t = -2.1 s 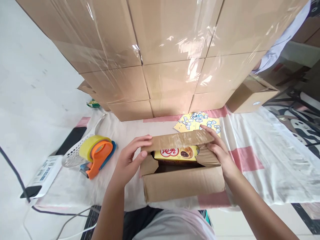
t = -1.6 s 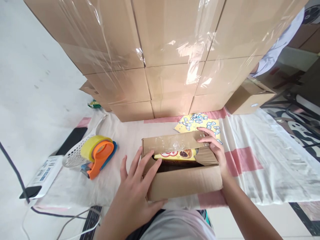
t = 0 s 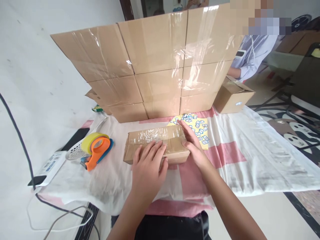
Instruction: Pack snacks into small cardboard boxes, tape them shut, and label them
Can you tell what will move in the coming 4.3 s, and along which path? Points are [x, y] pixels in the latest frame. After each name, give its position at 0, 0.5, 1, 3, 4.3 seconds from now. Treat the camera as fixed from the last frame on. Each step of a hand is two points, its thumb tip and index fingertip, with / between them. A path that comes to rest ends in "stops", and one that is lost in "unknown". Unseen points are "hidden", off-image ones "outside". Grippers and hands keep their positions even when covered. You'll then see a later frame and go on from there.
orange tape dispenser with yellow roll: [97, 149] [97, 149] [88, 156] [109, 167] [110, 171]
left hand: [163, 156]/[166, 146] [124, 152]/[118, 143] [93, 155]/[73, 157] [101, 179]/[105, 186] [105, 196]/[100, 184]
right hand: [182, 141]/[181, 121] [187, 140]/[183, 123] [195, 172]/[195, 156] [99, 159]/[105, 164] [111, 151]/[114, 162]

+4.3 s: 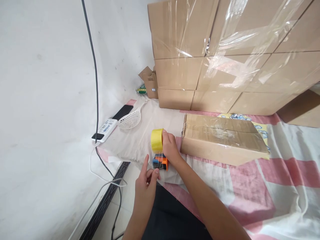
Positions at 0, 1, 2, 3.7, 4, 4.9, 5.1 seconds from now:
orange tape dispenser with yellow roll: [159, 148] [159, 150] [159, 150] [150, 135] [149, 135] [154, 131] [153, 131]
left hand: [156, 168]/[146, 156] [159, 179]/[158, 172] [156, 183]/[156, 176] [147, 153]/[148, 158] [150, 154]/[151, 160] [155, 145]/[156, 150] [154, 146]/[156, 151]
right hand: [163, 130]/[164, 141] [164, 131]/[163, 140] [156, 135]/[156, 140] [155, 114]/[144, 126] [153, 116]/[144, 131] [159, 117]/[152, 121] [159, 118]/[152, 121]

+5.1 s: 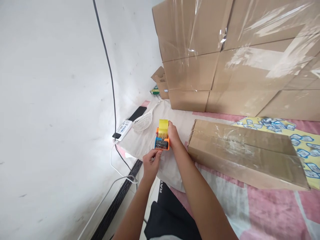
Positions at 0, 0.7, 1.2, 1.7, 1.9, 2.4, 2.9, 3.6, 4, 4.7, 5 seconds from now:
small taped cardboard box: [244, 153] [244, 153] [244, 153] [244, 153] [244, 153] [244, 153] [244, 153] [244, 153] [244, 153] [232, 147] [234, 149]
orange tape dispenser with yellow roll: [162, 134] [160, 129] [162, 127] stops
strip of clear tape: hidden [160, 155] [152, 155] [166, 165] [188, 169] [215, 167] [261, 149] [241, 136] [233, 137] [243, 129] [264, 139]
left hand: [160, 151]/[162, 155] [161, 154]/[163, 154] [153, 153]/[154, 152] [165, 168]/[167, 164] [183, 170]/[186, 168] [199, 171]/[212, 166] [164, 131]/[164, 132] [178, 133]/[176, 152] [187, 136]/[184, 153] [222, 161]/[225, 144] [218, 157]/[214, 132]
right hand: [168, 121]/[160, 125] [168, 119]/[161, 127] [160, 127]/[159, 133] [166, 161]/[166, 166] [193, 169]/[190, 177] [228, 175]/[221, 180] [273, 150]/[273, 152] [255, 137]/[257, 149] [243, 135]/[244, 142] [255, 123]/[260, 134] [265, 128]/[278, 145]

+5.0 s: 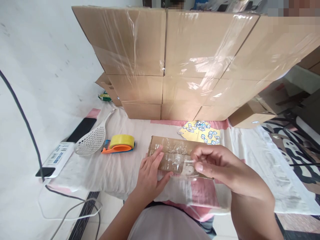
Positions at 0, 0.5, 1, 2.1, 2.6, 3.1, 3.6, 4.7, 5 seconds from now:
small taped cardboard box: [179, 158] [178, 157] [180, 156] [181, 155] [176, 151] [126, 122] [111, 118] [110, 113] [110, 113]
orange tape dispenser with yellow roll: [120, 144] [120, 144] [120, 144] [120, 144] [121, 145] [116, 166] [116, 175] [125, 142] [125, 144]
strip of clear tape: [188, 166] [175, 151] [177, 152] hidden hidden hidden hidden hidden hidden
left hand: [169, 170]/[163, 153] [169, 169]/[171, 159] [171, 169]/[176, 163] [165, 169]/[174, 170] [119, 147]/[117, 136] [120, 168]/[108, 165] [116, 181]/[114, 178] [125, 147]/[123, 141] [116, 145]/[112, 139]
right hand: [188, 159]/[195, 168] [180, 147]/[180, 152] [178, 144]/[188, 124] [193, 139]/[195, 130] [189, 163]/[198, 141] [132, 135]/[144, 116] [113, 138]/[115, 123] [225, 163]/[226, 160] [219, 160]/[219, 157]

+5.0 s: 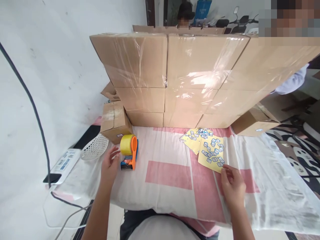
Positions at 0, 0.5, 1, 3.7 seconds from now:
small open cardboard box with sticker: [110, 92] [110, 92] [110, 92] [87, 101]
left hand: [119, 152]/[116, 146] [129, 123]/[115, 115] unknown
right hand: [223, 169]/[223, 166] [217, 169]/[217, 166] [208, 179]/[214, 166] [234, 175]/[238, 170]

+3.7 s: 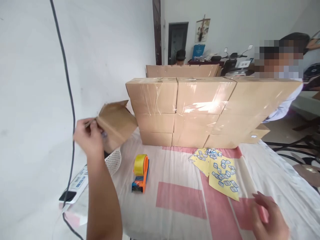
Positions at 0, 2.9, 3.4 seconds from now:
small open cardboard box with sticker: [116, 125] [181, 198] [189, 186]
green and clear snack bag: hidden [207, 166] [189, 179]
left hand: [97, 122]/[96, 119] [194, 160]/[187, 161] [181, 160]/[180, 144]
right hand: [250, 201]/[253, 195] [208, 210]/[206, 195] [209, 210]/[208, 202]

